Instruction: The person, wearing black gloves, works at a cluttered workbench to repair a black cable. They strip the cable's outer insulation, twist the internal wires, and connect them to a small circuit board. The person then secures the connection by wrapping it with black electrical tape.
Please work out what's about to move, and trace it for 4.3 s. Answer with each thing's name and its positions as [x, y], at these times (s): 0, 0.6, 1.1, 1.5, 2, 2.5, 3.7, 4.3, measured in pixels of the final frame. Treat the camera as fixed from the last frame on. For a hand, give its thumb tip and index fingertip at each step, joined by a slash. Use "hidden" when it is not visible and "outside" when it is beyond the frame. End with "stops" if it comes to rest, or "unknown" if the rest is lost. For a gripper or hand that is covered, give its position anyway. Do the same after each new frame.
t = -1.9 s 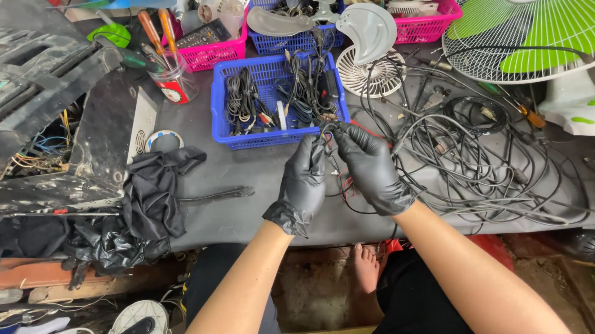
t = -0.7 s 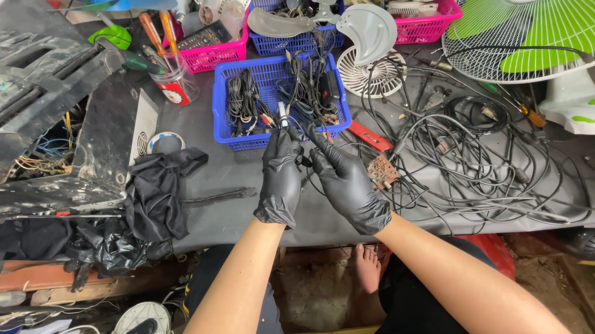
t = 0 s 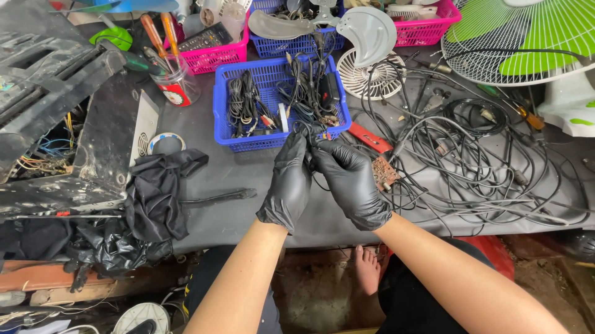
thin black cable: [311, 150] [296, 151] [286, 162] [298, 163] [322, 147] [324, 150] [333, 155] [332, 153]
left hand: [301, 135]/[305, 126] [269, 124]/[279, 128] [251, 123]/[253, 134] [270, 123]/[267, 138] [297, 136]/[295, 151] [305, 141]/[305, 155] [329, 146]/[330, 160] [333, 148]/[333, 162]
right hand: [315, 150]/[311, 143] [314, 154]/[311, 163] [305, 168]/[301, 168] [338, 150]/[329, 148] [343, 149]/[334, 146] [332, 145]/[324, 144] [345, 146]/[346, 150] [338, 146]/[332, 148]

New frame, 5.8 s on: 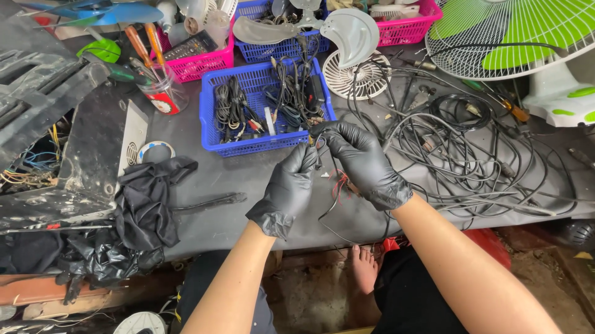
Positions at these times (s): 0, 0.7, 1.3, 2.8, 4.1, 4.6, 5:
thin black cable: [318, 147] [313, 142] [305, 142] [317, 160] [317, 149] [306, 147] [304, 146]
left hand: [314, 157]/[313, 149] [308, 157]/[306, 140] [294, 146]/[296, 145] [322, 146]/[326, 153] [323, 149]/[321, 147] [308, 137]/[301, 132] [305, 136]/[297, 127]
right hand: [323, 131]/[316, 134] [321, 141]/[318, 148] [331, 130]/[331, 137] [381, 111]/[387, 89] [319, 133]/[313, 127] [315, 151]/[313, 145] [310, 150]/[308, 157]

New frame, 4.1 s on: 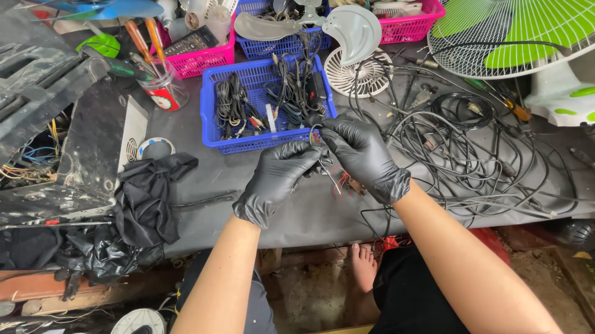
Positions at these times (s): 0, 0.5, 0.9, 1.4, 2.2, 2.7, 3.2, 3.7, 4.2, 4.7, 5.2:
thin black cable: [318, 147] [307, 144] [305, 144] [300, 145] [297, 145] [281, 157] [288, 154] [312, 141] [313, 148] stops
left hand: [324, 147]/[322, 145] [309, 134]/[302, 130] [305, 134]/[297, 125] [303, 130]/[297, 125] [290, 125]/[291, 119] [237, 124]/[247, 124] [279, 127]/[284, 132] [296, 144]/[293, 154] [302, 155]/[300, 155] [307, 159]/[306, 147] [315, 160]/[314, 140]
right hand: [320, 130]/[314, 125] [316, 149]/[313, 143] [311, 147]/[309, 155] [303, 152]/[311, 173] [303, 155]/[310, 178] [300, 157]/[300, 165] [315, 137]/[306, 138] [325, 129]/[318, 133] [326, 141]/[320, 148] [323, 134]/[312, 142] [319, 134]/[313, 135]

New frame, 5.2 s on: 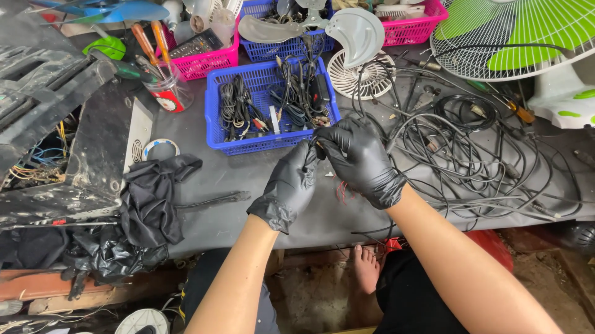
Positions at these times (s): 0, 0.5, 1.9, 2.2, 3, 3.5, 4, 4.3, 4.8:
thin black cable: [314, 148] [314, 151] [288, 156] [306, 146] [311, 155] [309, 151] [314, 149] stops
left hand: [319, 162]/[318, 142] [326, 158]/[325, 147] [271, 131]/[264, 146] [287, 150]/[283, 159] [306, 161]/[311, 155] [316, 161]/[314, 153] [316, 155]/[309, 143] stops
right hand: [324, 136]/[317, 137] [319, 139]/[312, 140] [320, 151]/[318, 155] [319, 143]/[314, 142] [316, 150]/[307, 145] [318, 142]/[307, 142] [321, 139]/[316, 138] stops

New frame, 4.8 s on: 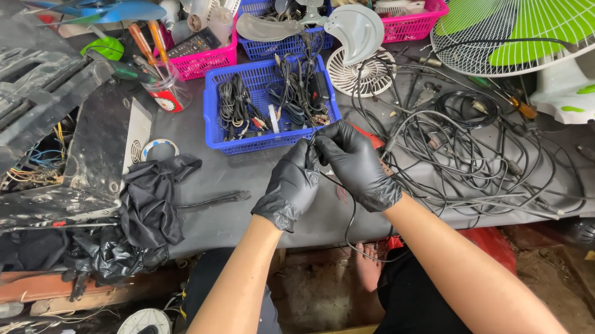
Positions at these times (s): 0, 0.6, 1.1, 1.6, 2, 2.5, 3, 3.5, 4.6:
thin black cable: [314, 153] [294, 163] [285, 162] [296, 149] [312, 154] [315, 157] [311, 151] [314, 150] [291, 159]
left hand: [316, 154]/[306, 141] [291, 136]/[293, 140] [253, 131]/[256, 146] [292, 143]/[292, 156] [310, 155]/[310, 168] [313, 156]/[311, 161] [322, 155]/[316, 153] [334, 156]/[322, 144] [292, 135]/[299, 139]
right hand: [319, 141]/[314, 141] [297, 168]/[295, 171] [308, 169]/[306, 174] [324, 142]/[318, 141] [322, 143]/[317, 138] [321, 145]/[310, 142] [319, 136]/[310, 133] [322, 140]/[315, 141] [300, 160]/[295, 160]

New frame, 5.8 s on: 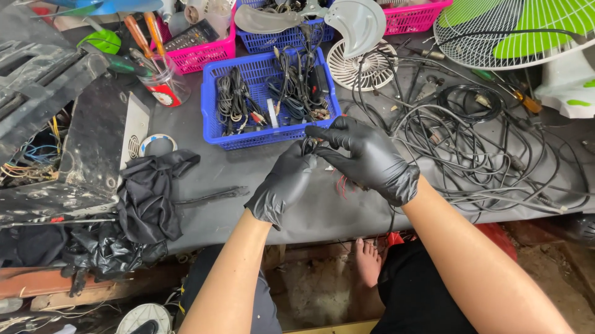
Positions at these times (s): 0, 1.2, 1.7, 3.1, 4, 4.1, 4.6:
thin black cable: [311, 148] [322, 164] [329, 171] [321, 139] [318, 135] [319, 137] [302, 133]
left hand: [318, 159]/[319, 155] [322, 162]/[330, 166] [328, 170]/[331, 183] [317, 154]/[315, 133] [312, 145]/[319, 146] [312, 143]/[320, 145] [302, 129]/[313, 131]
right hand: [316, 149]/[311, 134] [324, 152]/[321, 155] [320, 145]/[339, 166] [331, 128]/[328, 132] [326, 126]/[324, 127] [325, 126]/[323, 128] [310, 151]/[310, 151]

